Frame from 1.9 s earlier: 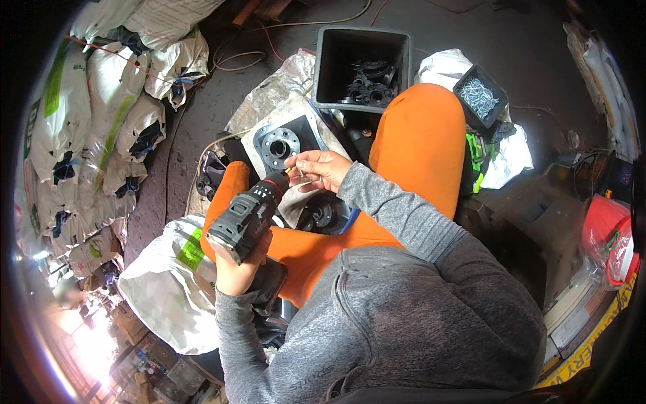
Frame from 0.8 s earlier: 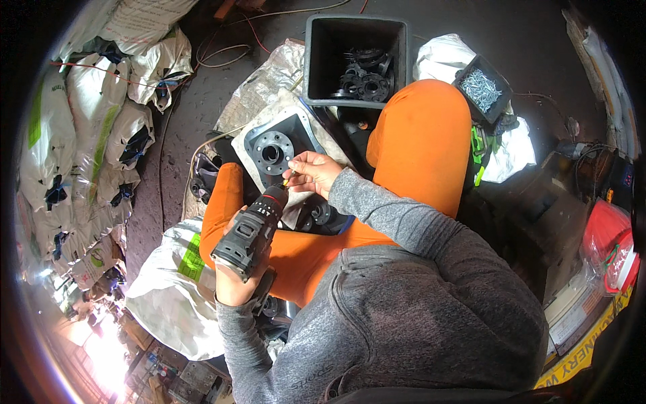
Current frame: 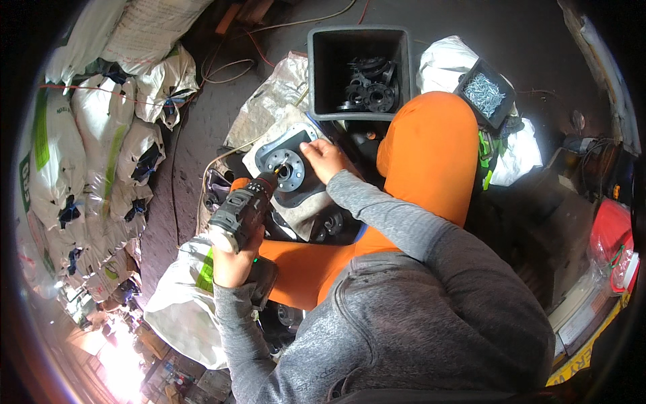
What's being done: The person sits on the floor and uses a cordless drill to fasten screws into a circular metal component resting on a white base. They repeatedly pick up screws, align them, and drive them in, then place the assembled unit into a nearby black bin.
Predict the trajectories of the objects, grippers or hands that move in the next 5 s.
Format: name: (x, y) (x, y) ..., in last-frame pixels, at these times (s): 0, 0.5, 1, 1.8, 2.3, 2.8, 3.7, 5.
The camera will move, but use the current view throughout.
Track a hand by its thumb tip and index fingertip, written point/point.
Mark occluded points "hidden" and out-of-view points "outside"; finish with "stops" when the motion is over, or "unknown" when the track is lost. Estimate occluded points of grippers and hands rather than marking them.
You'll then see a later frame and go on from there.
black cordless drill: (241, 213) (243, 182) (250, 178) (314, 287) (316, 278) stops
black horn with round metal flange: (286, 168) (288, 169) (288, 166) (291, 170) (291, 170) (291, 170) (291, 170) (293, 157)
green utility knife: (483, 147) (483, 147) (483, 147) (483, 147) (483, 147) (475, 132) (458, 154) (282, 190)
left hand: (260, 234)/(251, 212) (252, 207)/(249, 190) (251, 209)/(255, 190) (292, 269)/(273, 235) (316, 295)/(295, 268) (315, 300)/(298, 267) (298, 285)/(274, 251) (287, 189)/(270, 177)
right hand: (300, 149)/(304, 154) (291, 166)/(303, 169) (290, 170)/(305, 173) (400, 81)/(403, 81) (491, 116)/(494, 118) (474, 139)/(480, 128) (469, 141)/(467, 127) (300, 160)/(303, 149)

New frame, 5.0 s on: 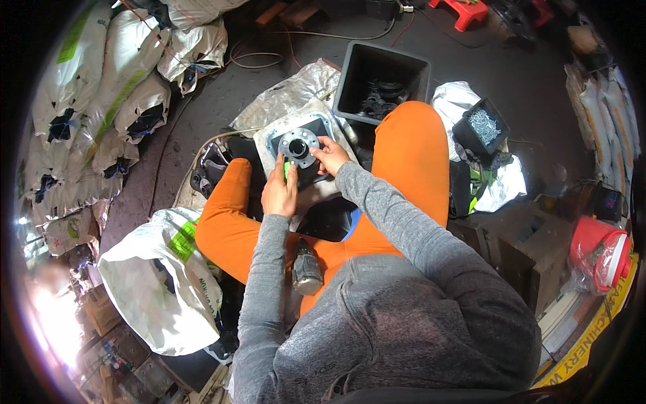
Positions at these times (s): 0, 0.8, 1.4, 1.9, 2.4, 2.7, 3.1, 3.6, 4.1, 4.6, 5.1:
left hand: (294, 169)/(279, 156) (296, 165)/(283, 147) (292, 171)/(285, 149) (300, 172)/(289, 154) (292, 166)/(290, 148) stops
right hand: (309, 151)/(312, 143) (305, 154)/(311, 139) (307, 145)/(301, 139) (306, 137)/(301, 137) (305, 136)/(301, 134) (310, 142)/(316, 138) (320, 150)/(321, 143) (306, 133)/(307, 134) (304, 135)/(304, 135) (313, 143)/(318, 133) (309, 133)/(306, 134)

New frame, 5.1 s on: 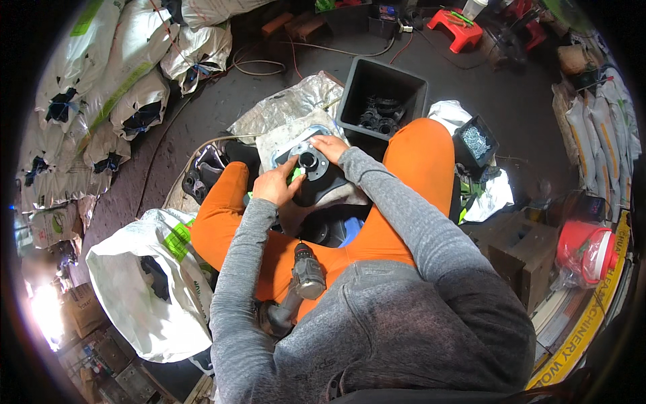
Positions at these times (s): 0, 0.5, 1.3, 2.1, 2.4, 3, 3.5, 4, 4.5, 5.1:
black cordless drill: (308, 272) (308, 272) (308, 272) (308, 272) (308, 272) (308, 272) (308, 272) (308, 272) (304, 287) (249, 250)
black horn with round metal flange: (310, 163) (308, 164) (309, 155) (306, 158) (305, 159) (302, 167) (218, 156) hidden hidden hidden
green utility knife: (297, 174) (290, 164) (298, 171) (299, 172) (296, 169) (259, 129) (179, 181) (165, 224) (387, 108) (459, 168)
left hand: (302, 177)/(296, 157) (294, 171)/(295, 153) (304, 175)/(297, 153) (305, 176)/(293, 156) (299, 175)/(294, 154) (271, 137)/(260, 122) (196, 175)/(190, 173) (169, 212)/(161, 218) (300, 311)/(285, 285) (272, 299)/(256, 282)
right hand: (310, 141)/(307, 142) (306, 142)/(304, 145) (314, 137)/(311, 137) (311, 140)/(309, 139) (310, 140)/(307, 140) (304, 147)/(303, 146) (298, 144)/(295, 137) (314, 193)/(309, 173) (367, 128)/(363, 109) (452, 178)/(452, 172)

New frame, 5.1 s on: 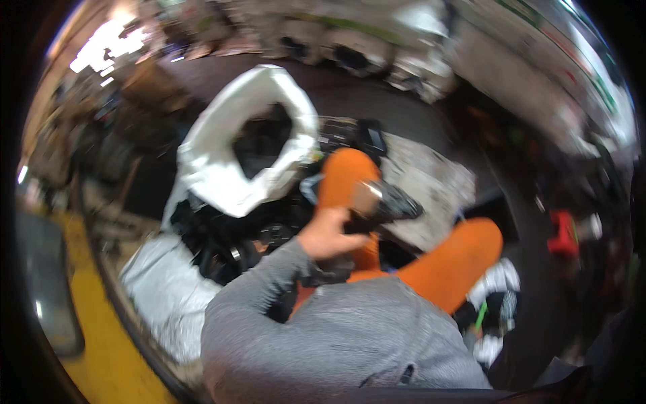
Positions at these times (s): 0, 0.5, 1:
black cordless drill: (384, 204) (439, 173) (426, 196)
green utility knife: (480, 316) (489, 309) (523, 277)
left hand: (363, 241)/(361, 222) (430, 195)/(427, 184) (419, 203)/(409, 200)
right hand: (470, 318)/(473, 315) (487, 303)/(492, 302) (515, 245)/(522, 237)

